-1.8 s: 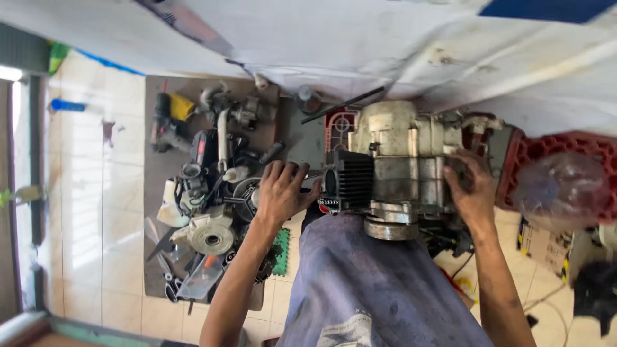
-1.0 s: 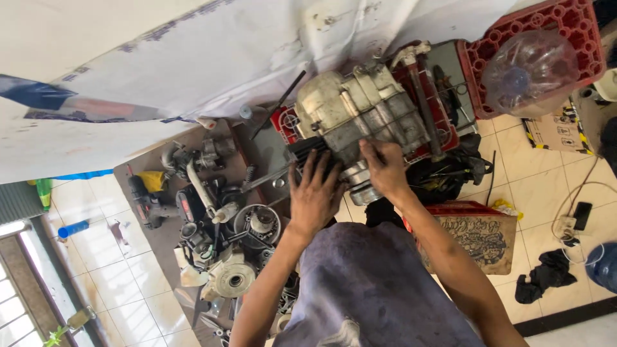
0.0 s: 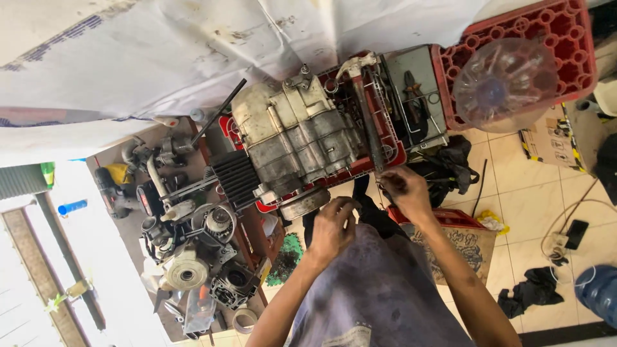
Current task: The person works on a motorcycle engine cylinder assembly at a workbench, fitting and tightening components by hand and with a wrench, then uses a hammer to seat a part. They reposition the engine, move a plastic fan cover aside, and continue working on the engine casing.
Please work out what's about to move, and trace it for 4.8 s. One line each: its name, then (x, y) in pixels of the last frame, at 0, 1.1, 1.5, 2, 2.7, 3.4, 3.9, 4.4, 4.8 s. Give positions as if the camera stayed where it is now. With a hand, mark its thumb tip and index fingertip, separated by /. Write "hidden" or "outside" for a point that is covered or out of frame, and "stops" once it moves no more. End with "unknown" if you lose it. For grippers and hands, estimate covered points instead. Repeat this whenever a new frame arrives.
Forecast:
small steel wrench: hidden hidden hidden hidden hidden hidden (381, 178) (263, 232) (269, 226)
left hand: (351, 215)/(357, 206) (395, 188)/(391, 174) (394, 193)/(391, 182) (377, 204)/(378, 193) (364, 213)/(362, 205) (359, 217)/(358, 213) (317, 238)/(320, 232) (230, 225)/(231, 219) (251, 228)/(254, 219)
right hand: (382, 184)/(381, 175) (408, 165)/(407, 159) (401, 150)/(391, 129) (402, 145)/(405, 122) (387, 131)/(382, 124) (398, 142)/(402, 145) (382, 185)/(376, 186) (260, 242)/(264, 236) (269, 243)/(271, 231)

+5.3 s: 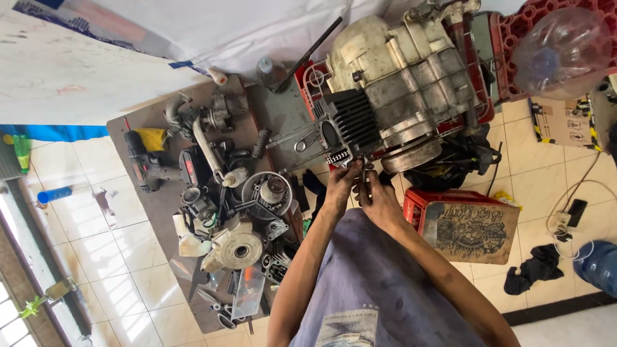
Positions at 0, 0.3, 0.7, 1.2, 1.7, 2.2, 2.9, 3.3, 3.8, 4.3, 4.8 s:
small steel wrench: (363, 177) (363, 176) (365, 174) (369, 175) (372, 168) (366, 162) (366, 172) (377, 167) (368, 182) (363, 177) (364, 174)
left hand: (360, 163)/(368, 171) (360, 161)/(359, 176) (360, 163)/(365, 162) (360, 161)/(365, 163) (366, 169)/(370, 165) (355, 157)/(362, 159) (362, 164)/(364, 172) (362, 163)/(367, 162) (353, 169)/(361, 166) (358, 165)/(358, 178) (357, 189)/(354, 180)
right hand: (362, 189)/(367, 176) (363, 190)/(367, 170) (364, 194)/(367, 175) (368, 190)/(369, 179) (372, 175)/(375, 174) (370, 166)/(377, 180) (371, 165)/(362, 183) (386, 172)/(385, 187) (372, 188)/(367, 191) (360, 184)/(364, 168) (358, 185)/(364, 171)

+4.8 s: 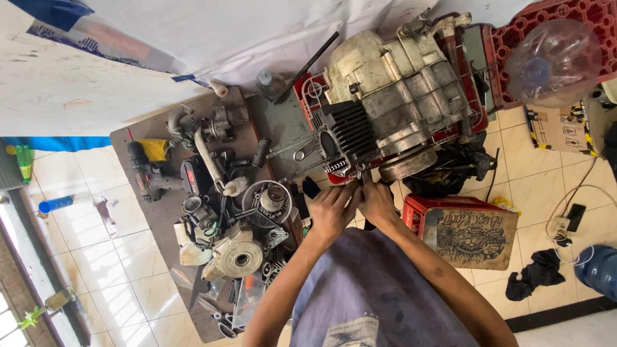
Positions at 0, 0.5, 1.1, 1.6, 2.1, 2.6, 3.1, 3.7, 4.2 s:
left hand: (357, 195)/(353, 185) (310, 175)/(285, 158) (302, 175)/(302, 169) (313, 172)/(309, 164) (328, 177)/(311, 165) (333, 170)/(314, 167) (330, 177)/(310, 160) (346, 195)/(343, 189) (346, 193)/(346, 175)
right hand: (357, 191)/(363, 177) (372, 192)/(373, 181) (375, 194)/(379, 186) (353, 186)/(361, 176) (354, 183)/(362, 175) (349, 175)/(355, 174) (372, 193)/(374, 185) (367, 191)/(371, 180) (356, 192)/(365, 170)

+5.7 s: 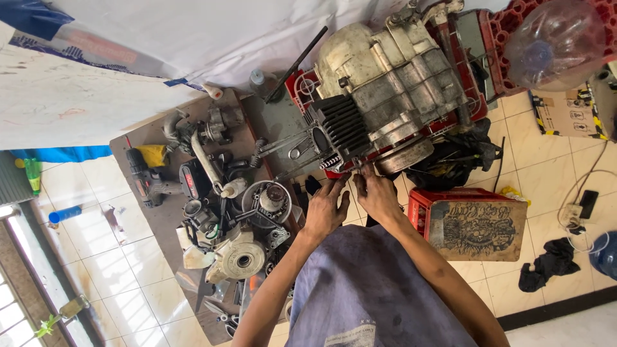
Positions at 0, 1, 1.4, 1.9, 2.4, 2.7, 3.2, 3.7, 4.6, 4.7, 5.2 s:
small steel wrench: (362, 172) (397, 178) (392, 174) (414, 167) (418, 164) (417, 165) (420, 164) (418, 162) (416, 163) stops
left hand: (346, 197)/(347, 173) (357, 164)/(358, 161) (360, 161)/(364, 163) (358, 160)/(363, 162) (358, 161)/(359, 161) stops
right hand: (363, 189)/(365, 174) (393, 186)/(394, 178) (391, 180)/(391, 172) (410, 173)/(411, 164) (416, 170)/(417, 161) (416, 171)/(416, 162) (417, 170)/(417, 161) (417, 171)/(416, 161) stops

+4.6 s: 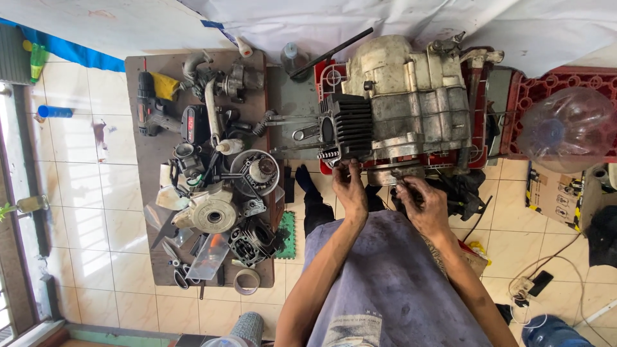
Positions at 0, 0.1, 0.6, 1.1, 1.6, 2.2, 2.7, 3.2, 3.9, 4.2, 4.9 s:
small steel wrench: (403, 183) (402, 184) (401, 183) (404, 188) (368, 190) (353, 179) (363, 169) (375, 173) (382, 178) (356, 179) (351, 176)
left hand: (353, 162)/(354, 164) (352, 165)/(352, 162) (353, 163)/(352, 162) (354, 161)/(351, 163) (343, 171)/(345, 165) (335, 180)/(337, 166) (336, 185)/(338, 173) (356, 166)/(356, 164) (354, 165)/(353, 161) (338, 170)/(337, 168) (338, 182)/(345, 165)
right hand: (400, 190)/(402, 182) (399, 189)/(401, 182) (398, 189)/(400, 180) (396, 189)/(399, 181) (364, 192)/(365, 189) (346, 179)/(351, 173) (370, 184)/(373, 176) (377, 180)/(378, 173) (383, 185)/(382, 178) (356, 190)/(361, 182) (344, 180)/(353, 172)

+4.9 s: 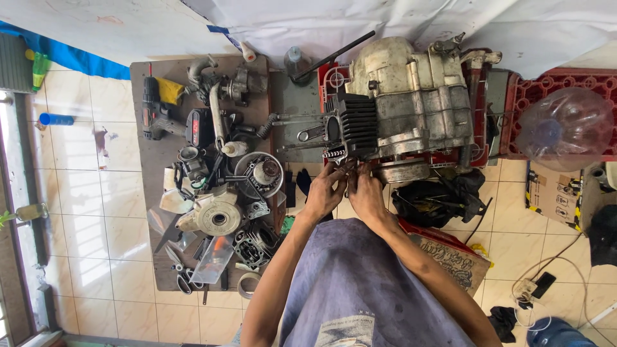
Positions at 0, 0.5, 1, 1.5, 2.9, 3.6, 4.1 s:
small steel wrench: (356, 174) (367, 169) (356, 179) (353, 174) (359, 175) (360, 179) (365, 169)
right hand: (350, 179)/(358, 171) (373, 183)/(379, 176) (355, 185)/(361, 179) (355, 186)/(361, 170) (358, 183)/(364, 176) (357, 182)/(362, 178) (362, 178)/(370, 172)

